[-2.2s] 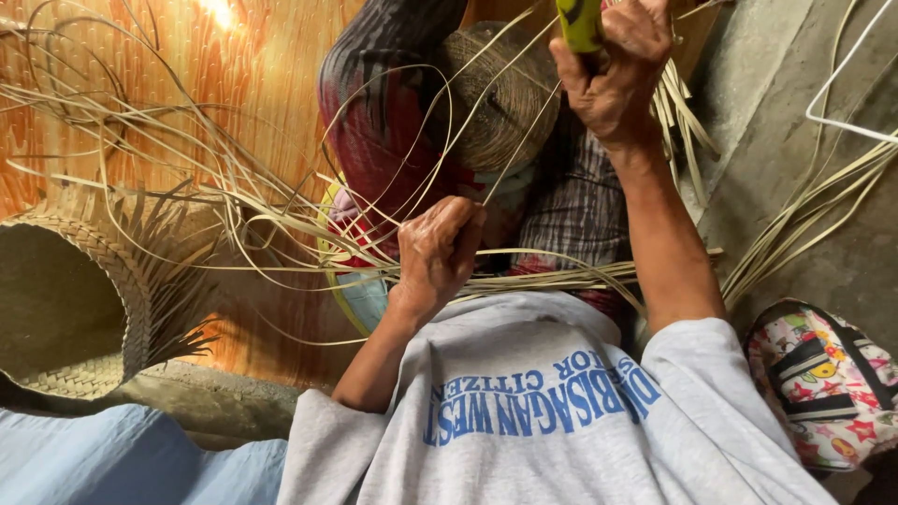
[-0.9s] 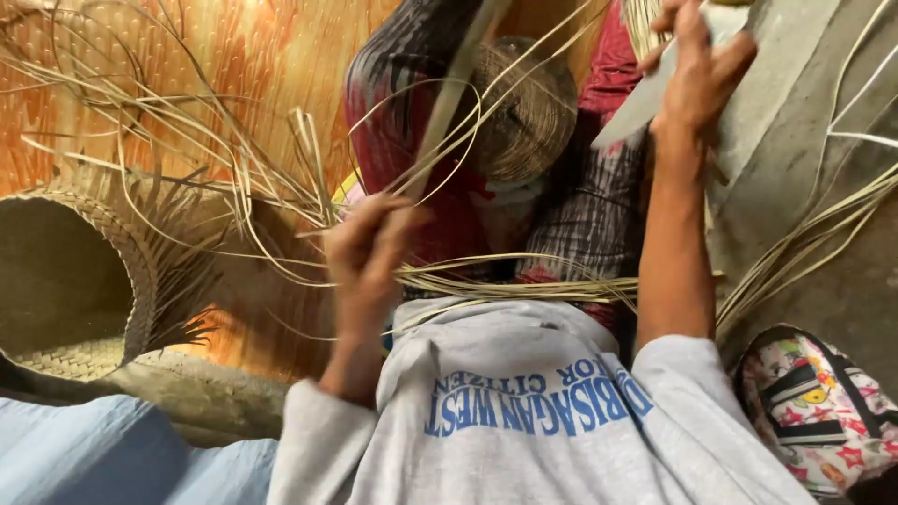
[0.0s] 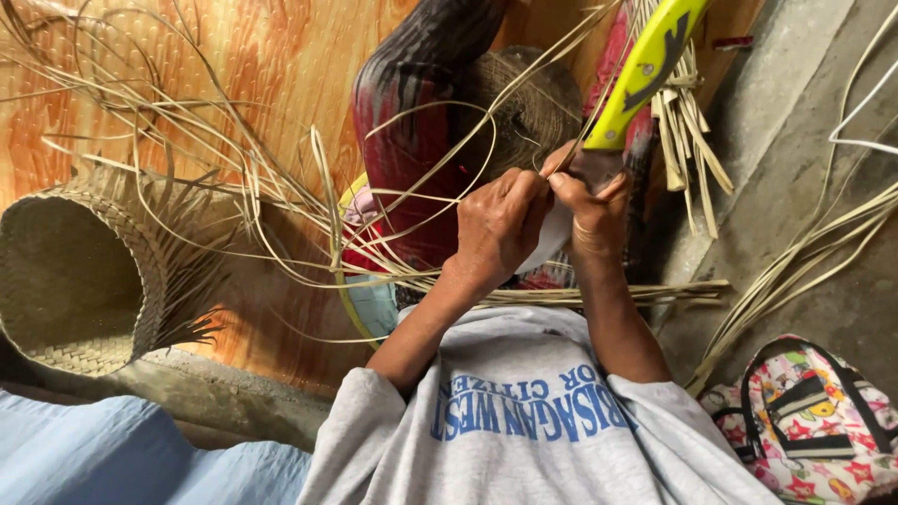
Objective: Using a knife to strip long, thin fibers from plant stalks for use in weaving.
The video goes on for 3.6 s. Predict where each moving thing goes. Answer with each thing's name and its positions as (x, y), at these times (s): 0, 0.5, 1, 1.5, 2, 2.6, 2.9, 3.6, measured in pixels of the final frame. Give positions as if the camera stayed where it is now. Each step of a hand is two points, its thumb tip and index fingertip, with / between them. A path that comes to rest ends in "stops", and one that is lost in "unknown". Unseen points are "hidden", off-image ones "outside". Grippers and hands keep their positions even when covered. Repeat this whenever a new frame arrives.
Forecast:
knife with yellow-green handle: (603, 143) (615, 124) (594, 141) (645, 135) (683, 115) (699, 86) (714, 73) (654, 99)
long thin pale leaf strip: (553, 168) (558, 170) (550, 172) (558, 197) (551, 207) (538, 198) (539, 184) (499, 163)
left hand: (546, 185)/(539, 199) (547, 191)/(539, 205) (538, 195)/(530, 207) (526, 232)/(521, 247) (484, 268)/(485, 274) (431, 297)/(439, 298) (399, 306)/(405, 302) (491, 191)/(486, 196)
right hand: (547, 177)/(549, 176) (566, 162)/(562, 161) (547, 177)/(541, 169) (606, 150)/(598, 149) (650, 118)/(650, 114) (675, 83)/(679, 75) (710, 58)/(709, 53) (622, 99)/(606, 107)

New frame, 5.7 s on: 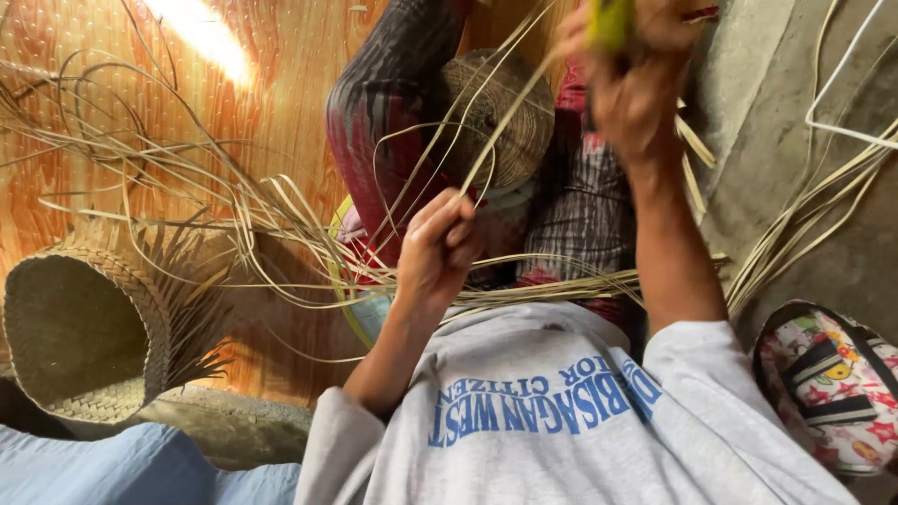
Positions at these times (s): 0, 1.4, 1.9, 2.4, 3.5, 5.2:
knife with yellow-green handle: (606, 49) hidden hidden (678, 8) (546, 1) (642, 39)
long thin pale leaf strip: (508, 118) (526, 164) (540, 190) (491, 201) (486, 200) (504, 109)
left hand: (457, 204)/(462, 219) (467, 294)/(466, 308) (444, 346)/(442, 362) (425, 327)/(426, 349) (443, 327)/(446, 338) (450, 169)/(448, 168)

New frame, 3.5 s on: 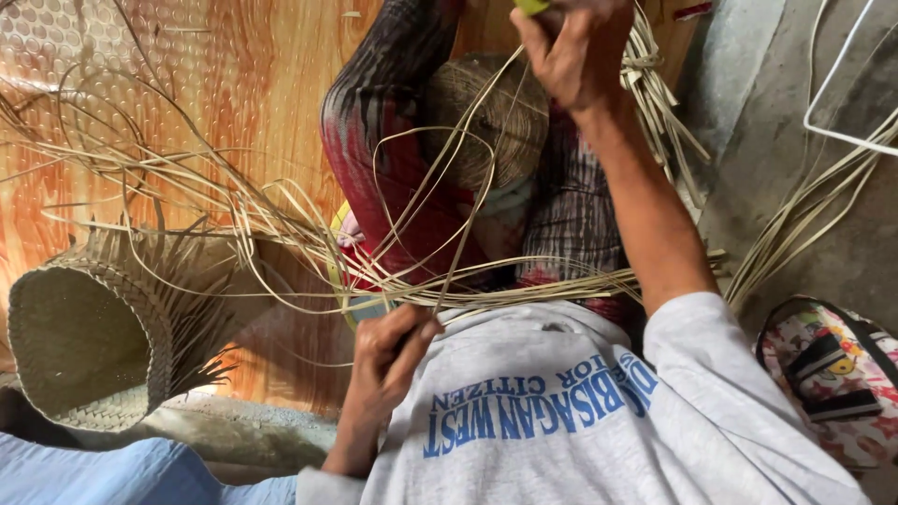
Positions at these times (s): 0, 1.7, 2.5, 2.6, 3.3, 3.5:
knife with yellow-green handle: (536, 8) (629, 43) (466, 128) (467, 126) hidden hidden
long thin pale leaf strip: (480, 203) (495, 113) (460, 157) (459, 158) (428, 197) (402, 166)
left hand: (439, 329)/(442, 340) (444, 173)/(442, 172) (462, 177)/(464, 163) (462, 195)/(462, 188) (317, 387)/(327, 381) (274, 349)/(277, 356)
right hand: (508, 23)/(549, 3) (603, 23)/outside (443, 131)/(464, 141) (444, 120)/(469, 136) unknown

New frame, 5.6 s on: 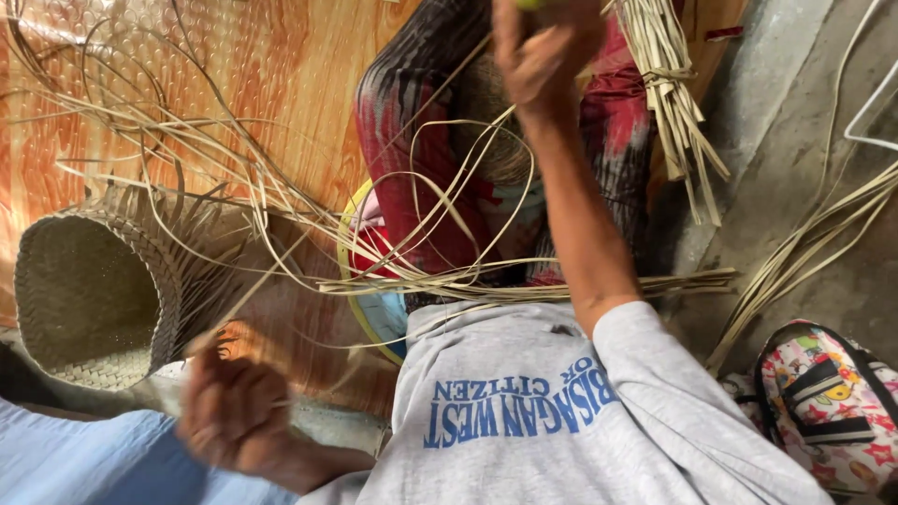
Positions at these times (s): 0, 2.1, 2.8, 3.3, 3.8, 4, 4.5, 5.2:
knife with yellow-green handle: (530, 6) hidden (618, 180) (536, 198) (537, 187) (538, 183) (543, 138) (519, 195)
long thin pale leaf strip: (344, 189) (481, 232) (492, 160) (513, 197) (546, 154) (522, 191) (528, 181) (515, 198)
left hand: (203, 374)/(200, 341) (397, 355)/(402, 363) (481, 206)/(494, 192) (510, 222)/(510, 211) (462, 212)/(457, 216) (498, 204)/(490, 204) (496, 221)/(488, 230) (496, 221)/(500, 208)

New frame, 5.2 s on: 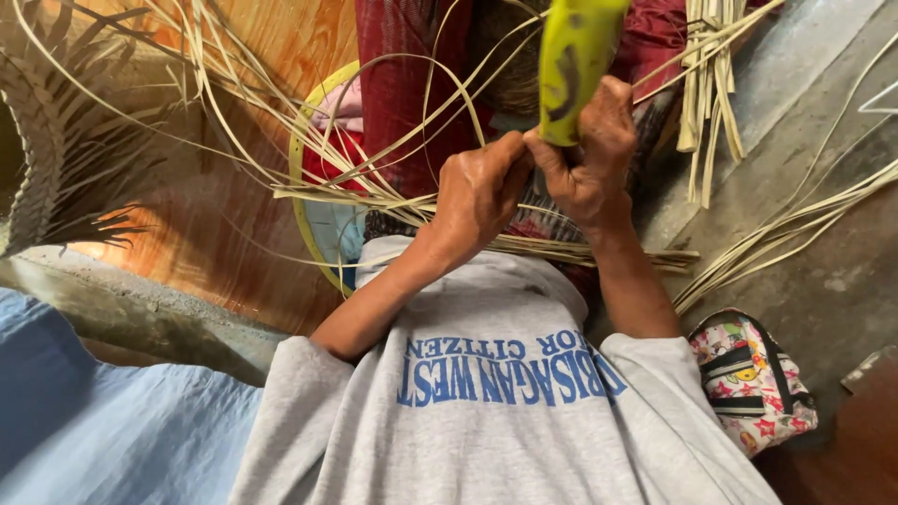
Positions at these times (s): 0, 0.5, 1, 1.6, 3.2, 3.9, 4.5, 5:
knife with yellow-green handle: (560, 135) (686, 1) (571, 84) (638, 16) (715, 2) (697, 29) (641, 78) (838, 12)
long thin pale leaf strip: (533, 135) (506, 140) (536, 83) (516, 147) (504, 264) (554, 280) stops
long thin pale leaf strip: (470, 81) (470, 81) (470, 81) (470, 81) (470, 81) (515, 97) (553, 110) (588, 76)
left hand: (522, 160)/(536, 145) (438, 195)/(432, 211) (542, 106)/(531, 74) (460, 202)/(451, 203) (473, 261)/(482, 225) unknown
right hand: (523, 133)/(539, 143) outside (539, 75)/(562, 89) (600, 14)/outside outside (669, 25)/(681, 19) (608, 77)/(643, 68) outside

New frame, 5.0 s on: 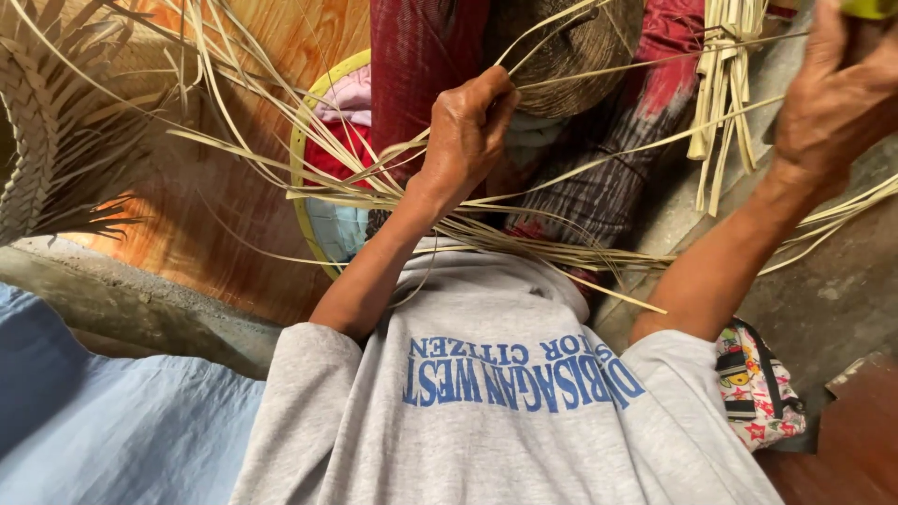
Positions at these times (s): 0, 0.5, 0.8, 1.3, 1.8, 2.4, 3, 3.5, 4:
knife with yellow-green handle: (856, 21) (763, 67) (651, 91) (720, 106) (689, 106) (814, 51) (630, 78) (684, 67) (604, 83)
long thin pale leaf strip: (603, 73) (569, 105) (571, 138) (544, 48) (610, 103) (617, 82) (585, 96) (578, 81) (570, 100)
left hand: (510, 98)/(505, 105) (531, 109)/(540, 98) (570, 133)/(551, 135) (518, 56)/(520, 62) (589, 119)/(594, 126) (547, 121)/(548, 117) (563, 117)/(578, 76) (539, 98)/(533, 43) (559, 102)/(557, 105)
right hand: outside (722, 48)/(756, 40) (621, 93)/(621, 109) (695, 99)/(714, 87) (652, 104)/(637, 93) outside (593, 68)/(622, 78) (631, 56)/(643, 75) (567, 78)/(590, 78)

